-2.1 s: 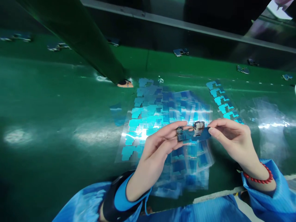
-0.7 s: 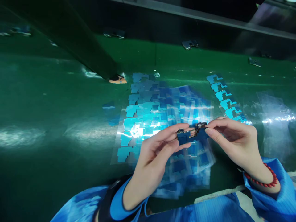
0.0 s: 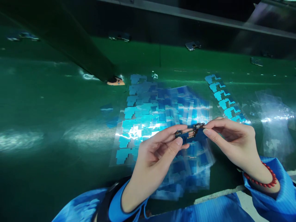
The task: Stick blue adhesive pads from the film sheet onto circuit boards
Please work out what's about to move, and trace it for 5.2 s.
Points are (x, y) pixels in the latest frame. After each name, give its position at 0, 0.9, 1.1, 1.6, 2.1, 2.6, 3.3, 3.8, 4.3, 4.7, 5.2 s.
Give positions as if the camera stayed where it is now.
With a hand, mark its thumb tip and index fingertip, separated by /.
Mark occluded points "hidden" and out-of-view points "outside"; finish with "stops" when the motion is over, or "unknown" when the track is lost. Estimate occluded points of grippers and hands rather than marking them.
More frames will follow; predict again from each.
left hand: (156, 136)/(159, 126) (154, 135)/(158, 125) (154, 136)/(158, 125) (153, 134)/(156, 125) (153, 134)/(157, 125) (153, 133)/(156, 124) (151, 133)/(156, 123) (156, 135)/(157, 123) (155, 136)/(154, 123) (151, 135)/(154, 123) (150, 135)/(153, 123)
right hand: (175, 131)/(175, 131) (175, 130)/(175, 132) (175, 131)/(175, 132) (176, 132)/(177, 137) (176, 131)/(175, 127) (176, 138)/(176, 140) (176, 130)/(177, 130) (176, 130)/(177, 131) (175, 130)/(177, 131) (176, 130)/(178, 129) (174, 131)/(176, 127)

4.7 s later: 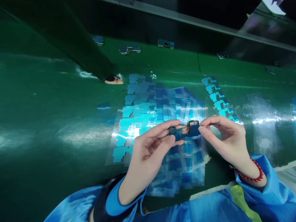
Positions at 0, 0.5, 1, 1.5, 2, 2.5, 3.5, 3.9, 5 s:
small circuit board: (184, 129) (185, 130) (184, 131) (184, 130) (184, 128) (183, 127) (183, 127) (170, 127) (193, 166)
blue adhesive pad: (186, 134) (186, 133) (186, 135) (186, 133) (186, 131) (192, 133) (200, 137) (211, 130) (212, 140)
left hand: (148, 133)/(151, 121) (147, 133)/(150, 121) (146, 132)/(151, 122) (143, 129)/(148, 121) (147, 130)/(149, 120) (149, 138)/(152, 118) (136, 131)/(145, 119) (132, 123)/(133, 116) (157, 153)/(151, 167)
right hand: (171, 128)/(173, 128) (169, 129)/(171, 126) (171, 126)/(170, 122) (170, 128)/(167, 122) (168, 130)/(167, 130) (171, 132)/(169, 135) (178, 136)/(180, 139) (181, 124)/(182, 117) (177, 132)/(177, 135)

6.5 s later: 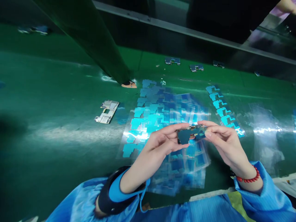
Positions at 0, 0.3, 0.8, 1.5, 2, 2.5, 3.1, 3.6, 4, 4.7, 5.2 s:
small circuit board: (191, 133) (190, 134) (189, 134) (189, 134) (189, 134) (189, 134) (188, 135) (188, 135) (188, 136) (197, 141) (228, 161)
blue adhesive pad: (191, 134) (190, 133) (188, 133) (188, 133) (188, 132) (188, 132) (188, 133) (188, 133) (188, 134) (194, 139) (206, 147)
left hand: (154, 141)/(161, 125) (158, 146)/(163, 125) (157, 147)/(163, 125) (157, 147)/(163, 126) (159, 143)/(163, 125) (159, 139)/(162, 125) (151, 140)/(161, 125) (159, 137)/(162, 125) (157, 137)/(160, 126) (158, 136)/(159, 128) (155, 129)/(155, 127)
right hand: (175, 133)/(175, 134) (174, 133)/(175, 134) (175, 133)/(176, 133) (175, 134)/(176, 133) (175, 134)/(176, 133) (175, 134)/(175, 133) (174, 134)/(175, 133) (173, 134)/(175, 132) (173, 134)/(176, 131) (172, 130)/(170, 128) (180, 127)/(176, 127)

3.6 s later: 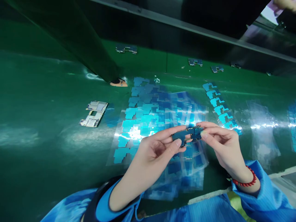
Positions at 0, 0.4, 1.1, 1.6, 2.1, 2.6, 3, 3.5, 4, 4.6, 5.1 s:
small circuit board: (187, 136) (187, 136) (203, 143) hidden (207, 67) (288, 65) stops
blue adhesive pad: (187, 134) (187, 135) (193, 140) (206, 147) hidden hidden hidden hidden hidden hidden hidden
clear film sheet of blue pads: (136, 120) (136, 120) (136, 120) (136, 120) (136, 120) (136, 120) (182, 143) (194, 158) (196, 150) (189, 136) (188, 137)
left hand: (155, 139)/(159, 126) (153, 139)/(157, 127) (155, 138)/(156, 129) (151, 130)/(152, 128) (149, 138)/(152, 132) (127, 124)/(134, 121) (134, 126)/(130, 107) (144, 124)/(141, 129) (158, 136)/(155, 138) (143, 127)/(152, 130) (144, 127)/(150, 130)
right hand: (171, 135)/(173, 134) (171, 135)/(173, 132) (170, 131)/(167, 128) (179, 128)/(173, 128) (158, 55)/(159, 55) (144, 139)/(139, 113) (140, 163)/(137, 124) (164, 142)/(159, 125) (162, 162)/(157, 137) (163, 144)/(158, 142) (164, 142)/(159, 139)

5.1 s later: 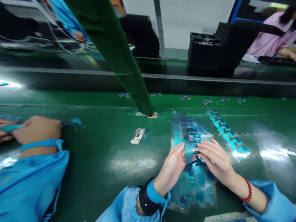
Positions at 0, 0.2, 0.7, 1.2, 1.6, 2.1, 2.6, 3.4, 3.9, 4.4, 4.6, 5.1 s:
small circuit board: (138, 136) (138, 136) (138, 136) (138, 136) (138, 136) (135, 129) (133, 124) (155, 138) (145, 136) (151, 137) stops
blue adhesive pad: (193, 154) (190, 151) (205, 149) (199, 154) (194, 145) (194, 137) (192, 137) (193, 152) (178, 145) (175, 149) (175, 150) (173, 146)
clear film sheet of blue pads: (191, 148) (188, 143) (190, 150) (170, 136) stops
left hand: (156, 141)/(160, 143) (157, 140)/(159, 145) (158, 148)/(149, 135) (161, 150)/(161, 159) (160, 148)/(162, 156) (127, 135)/(129, 126) (105, 133)/(108, 130) (140, 138)/(143, 135) (144, 145)/(147, 138) (144, 149)/(149, 141) stops
right hand: (172, 153)/(167, 149) (173, 152)/(168, 151) (182, 149)/(182, 151) (177, 149)/(175, 145) (179, 150)/(179, 149) (184, 150)/(184, 150) (183, 149)/(182, 150) (178, 150)/(178, 151) (165, 148)/(167, 150) (164, 147)/(166, 151) (164, 147)/(166, 151) (163, 146)/(164, 150)

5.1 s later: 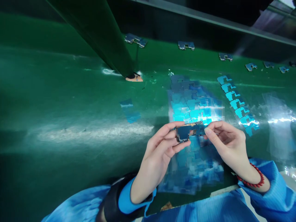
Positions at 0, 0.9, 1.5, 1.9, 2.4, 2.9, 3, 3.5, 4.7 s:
small circuit board: (190, 131) (182, 129) (180, 129) (181, 129) (182, 129) (183, 128) (184, 128) (190, 129) (198, 131)
left hand: (149, 136)/(155, 124) (163, 144)/(158, 126) (160, 142)/(158, 126) (161, 142)/(158, 125) (161, 142)/(157, 126) (159, 135)/(156, 126) stops

